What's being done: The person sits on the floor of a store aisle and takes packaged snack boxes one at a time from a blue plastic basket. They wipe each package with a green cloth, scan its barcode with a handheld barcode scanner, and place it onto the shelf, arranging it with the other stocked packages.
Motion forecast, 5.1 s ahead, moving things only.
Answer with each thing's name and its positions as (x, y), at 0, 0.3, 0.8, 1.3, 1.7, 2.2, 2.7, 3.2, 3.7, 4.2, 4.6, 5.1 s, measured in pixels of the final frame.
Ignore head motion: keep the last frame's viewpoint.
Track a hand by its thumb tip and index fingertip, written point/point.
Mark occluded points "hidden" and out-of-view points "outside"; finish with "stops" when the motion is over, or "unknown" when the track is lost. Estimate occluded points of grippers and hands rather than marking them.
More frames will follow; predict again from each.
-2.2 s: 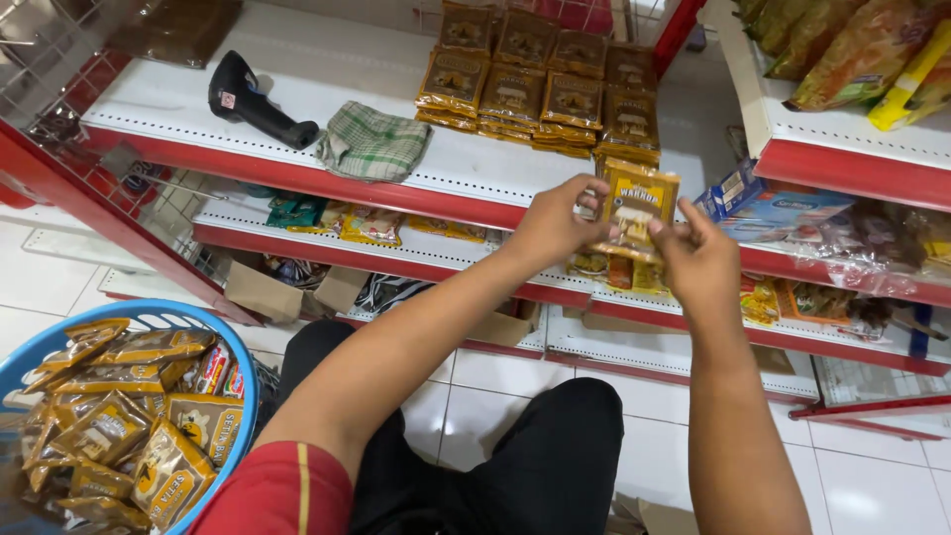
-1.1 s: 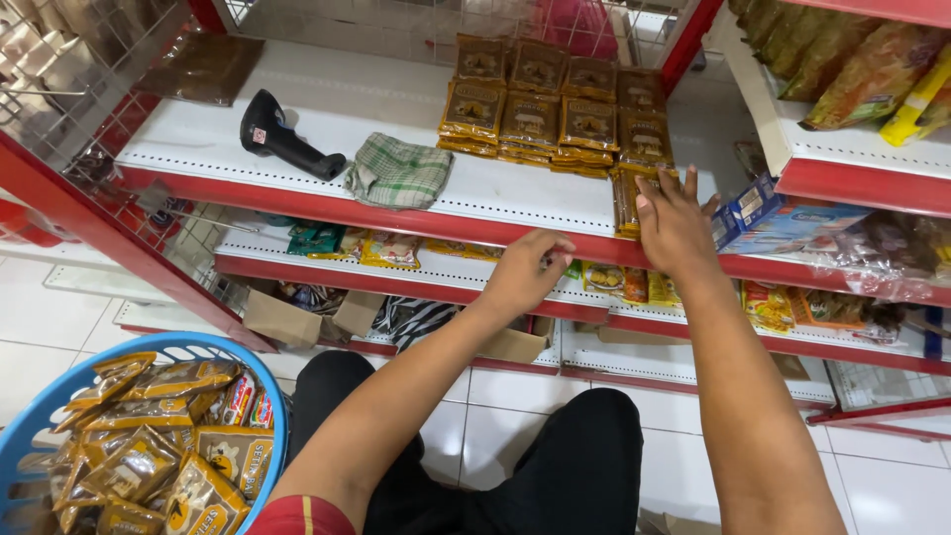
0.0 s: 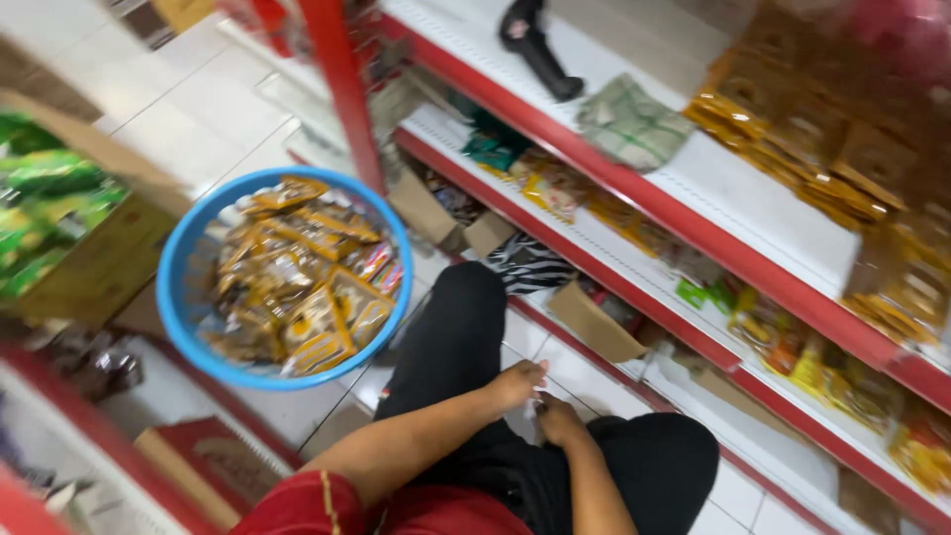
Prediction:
brown and gold packet with round yellow logo: hidden hidden hidden (243, 325) (359, 288) (525, 361) (505, 327) (485, 310) (562, 311) (580, 317) (569, 347) (548, 313)
green checked cloth: (633, 123) (633, 123) (633, 123) (633, 123) (633, 123) (633, 123) (633, 123) (645, 181) (688, 265) (589, 374) (697, 396) (551, 349)
left hand: (546, 363)/(546, 374) (518, 342)/(522, 336) (286, 309)/(263, 300) (268, 330)/(259, 328) (331, 294)/(332, 290) (526, 352)/(523, 349) (504, 329)/(520, 318) (482, 295)/(498, 289) (537, 274)/(574, 284) (555, 280)/(601, 301) (568, 306)/(588, 318) (511, 264)/(574, 291)
right hand: (538, 407)/(539, 394) (554, 376)/(552, 370) (439, 312)/(447, 303) (432, 311)/(441, 301) (444, 307)/(445, 288) (554, 357)/(547, 341) (593, 220)/(602, 207) (629, 215)/(641, 168) (674, 276)/(689, 252) (610, 390)/(603, 350) (691, 406)/(708, 386) (568, 371)/(577, 334)

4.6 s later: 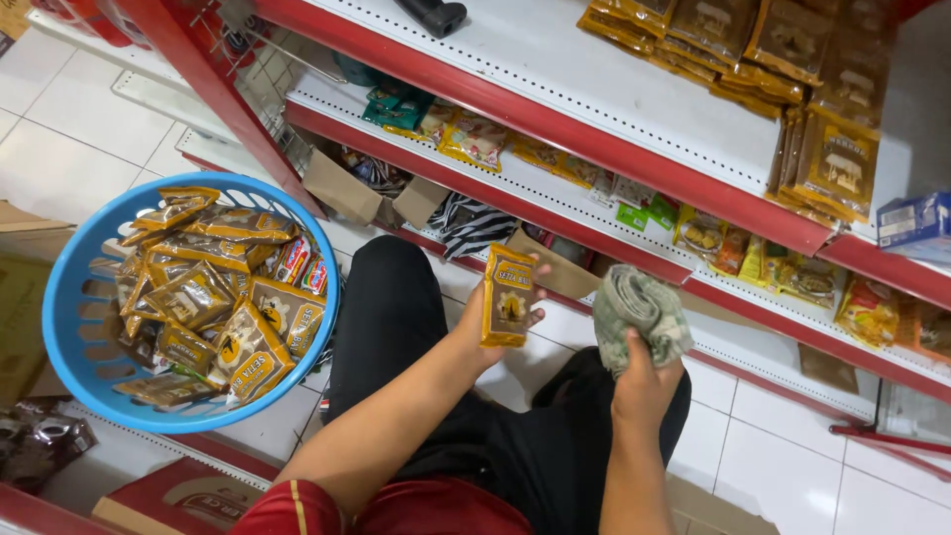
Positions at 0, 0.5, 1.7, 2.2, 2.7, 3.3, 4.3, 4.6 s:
brown and gold packet with round yellow logo: (508, 296) (481, 268) (449, 242) (435, 242) (450, 243) (430, 235) (405, 247) (493, 247)
green checked cloth: (640, 315) (484, 308) (524, 48) stops
black handheld barcode scanner: (428, 9) (428, 9) outside (549, 269) (528, 311) (492, 275) outside outside
left hand: (496, 255)/(522, 260) (425, 225)/(502, 236) (412, 228)/(402, 210) (398, 222)/(422, 216) (410, 221)/(453, 190) (391, 205)/(428, 187) (398, 244)/(381, 197) (476, 249)/(466, 192)
right hand: (634, 329)/(648, 304) (504, 327)/(505, 285) (381, 36)/outside (533, 293)/(533, 286) (513, 326)/(506, 317) (480, 298)/(477, 294) (402, 78)/outside (530, 266)/(545, 237)

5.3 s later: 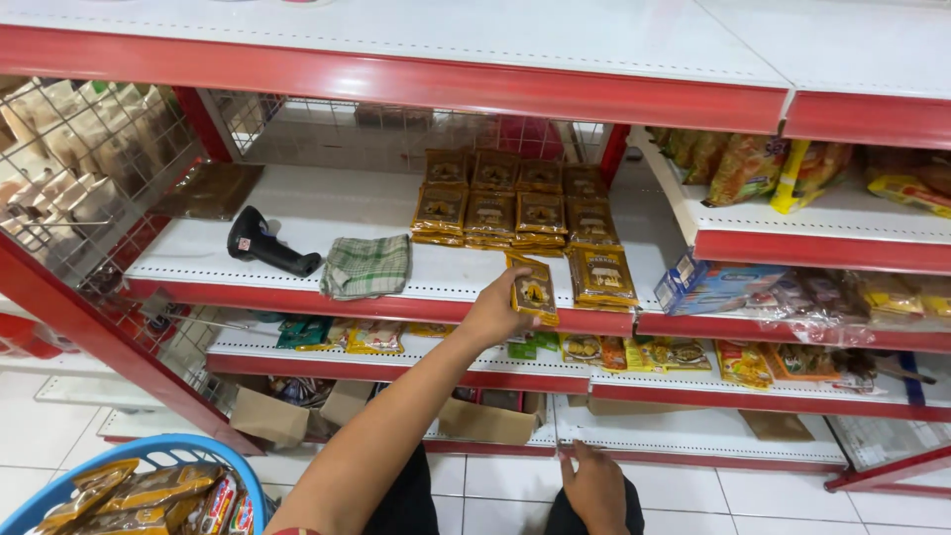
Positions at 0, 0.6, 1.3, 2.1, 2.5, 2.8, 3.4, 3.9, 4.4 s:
brown and gold packet with round yellow logo: (532, 288) (542, 289) (547, 282) (541, 265) stops
brown and gold Warkop packet: outside outside outside outside outside outside outside (412, 480) (408, 414)
left hand: (538, 324)/(527, 272) (552, 320)/(549, 289) (551, 321)/(540, 277) (426, 480)/(423, 455) (363, 505)/(362, 492) outside outside (386, 463)/(400, 427) (408, 423)/(416, 410)
right hand: (566, 446)/(579, 432) (562, 455)/(568, 449) (552, 451)/(557, 445) (486, 428)/(497, 428) (491, 448)/(508, 429) (492, 456)/(510, 441) (511, 463)/(527, 454) (483, 448)/(474, 450) (431, 418)/(432, 406)

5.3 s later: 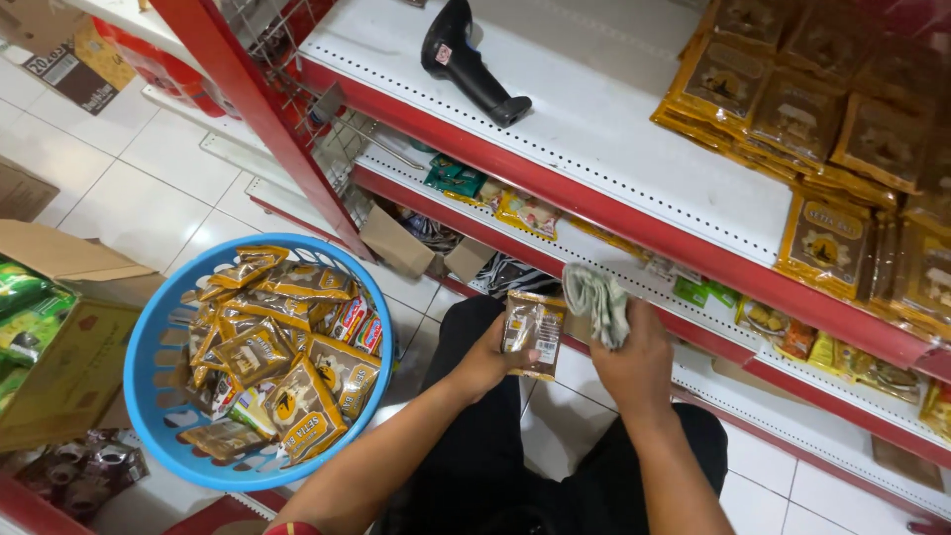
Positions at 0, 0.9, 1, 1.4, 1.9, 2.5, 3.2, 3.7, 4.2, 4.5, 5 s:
brown and gold Warkop packet: (532, 334) (563, 387) (558, 381) (545, 349) (573, 401) (483, 296) (383, 287) (368, 287) (372, 288) (359, 280) (409, 295)
green checked cloth: (596, 303) (599, 361) (581, 363) (591, 408) (587, 358) (574, 285) (585, 130) stops
black handheld barcode scanner: (465, 65) (465, 65) (465, 65) (465, 65) (465, 65) (465, 65) (481, 53) (468, 279) (470, 269) (457, 104) (420, 44)
left hand: (537, 355)/(535, 313) (556, 348)/(603, 357) (557, 349)/(602, 357) (540, 324)/(554, 331) (559, 362)/(596, 363) (496, 325)/(479, 280) (399, 310)/(385, 276) (383, 307)/(369, 281) (351, 297)/(376, 276) (335, 287)/(376, 257) (414, 318)/(412, 286)
right hand: (599, 323)/(624, 299) (601, 387)/(622, 351) (583, 388)/(596, 352) (602, 409)/(596, 391) (590, 389)/(590, 342) (591, 307)/(594, 265) (470, 100)/(510, 25) (470, 306)/(466, 295) (474, 307)/(474, 288) (460, 154)/(479, 94) (417, 109)/(435, 51)

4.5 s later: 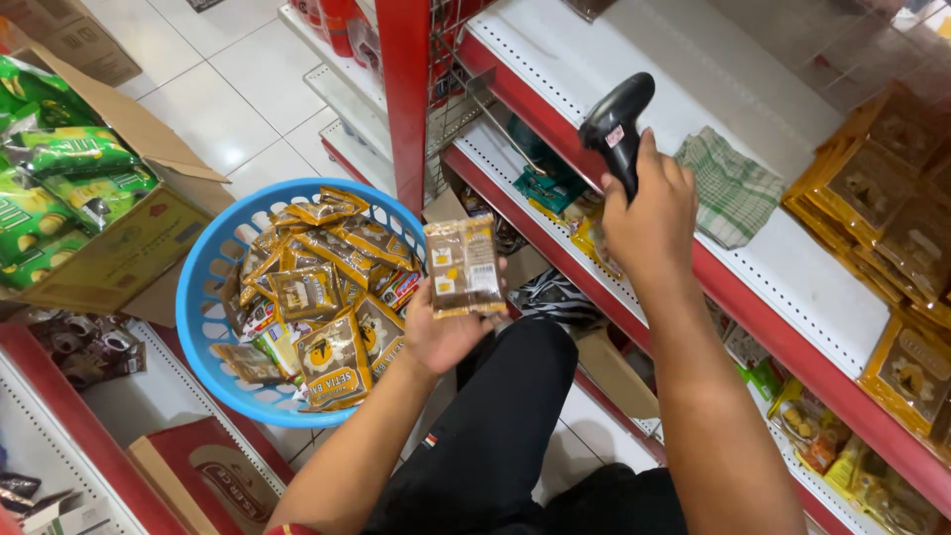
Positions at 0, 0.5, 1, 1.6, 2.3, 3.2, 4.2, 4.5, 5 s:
brown and gold packet with round yellow logo: (911, 377) (911, 377) (911, 377) (911, 377) (911, 377) (911, 377) (891, 378) (889, 377) (881, 371)
brown and gold Warkop packet: (464, 266) (494, 292) (602, 376) (796, 424) (859, 348) (861, 331) (860, 332) stops
black handheld barcode scanner: (620, 134) (604, 67) (621, 96) stops
left hand: (435, 265)/(484, 249) (494, 317)/(491, 285) (573, 399)/(576, 353) (737, 424)/(749, 369) (830, 356)/(847, 318) (837, 346)/(848, 308) (853, 407)/(873, 388) (860, 408)/(877, 388) (828, 323)/(835, 300)
right hand: (608, 181)/(648, 132) (578, 125)/(619, 79) (601, 406)/(599, 388) (732, 515)/(727, 490) (682, 508)/(689, 497) (668, 495)/(669, 487) stops

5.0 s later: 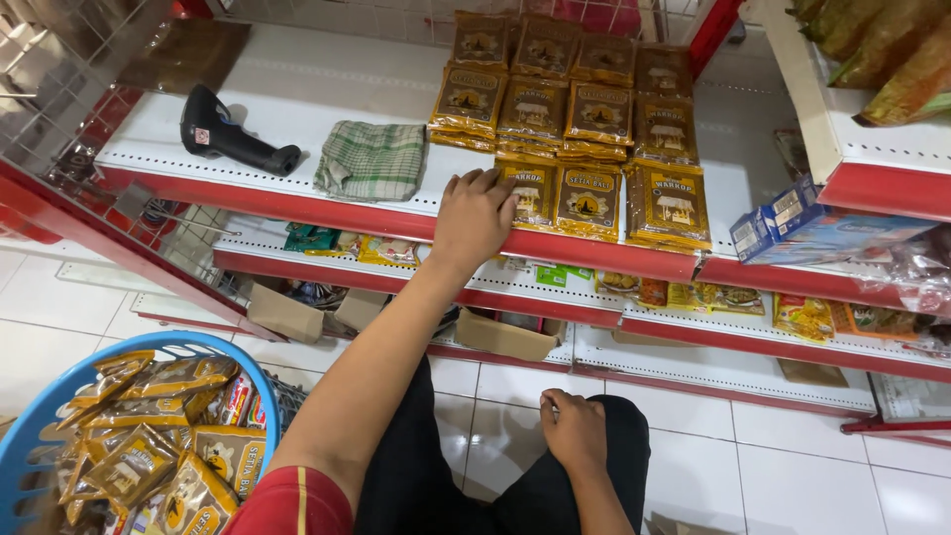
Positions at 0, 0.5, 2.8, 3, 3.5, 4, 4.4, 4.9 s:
brown and gold Warkop packet: (526, 192) (528, 194) (504, 185) (488, 193) (488, 193) hidden hidden hidden
left hand: (512, 196)/(509, 176) (524, 203)/(513, 177) (82, 506)/(135, 495) (120, 482)/(166, 460) (234, 501)/(252, 440) (387, 406)/(373, 382) (275, 483)/(265, 492) (182, 530)/(187, 530)
right hand: (543, 400)/(545, 395) (544, 401)/(546, 397) (482, 234)/(515, 202) (464, 275)/(488, 239) (390, 371)/(400, 339) (358, 362)/(361, 348) (342, 413)/(364, 407) (338, 422)/(351, 412)

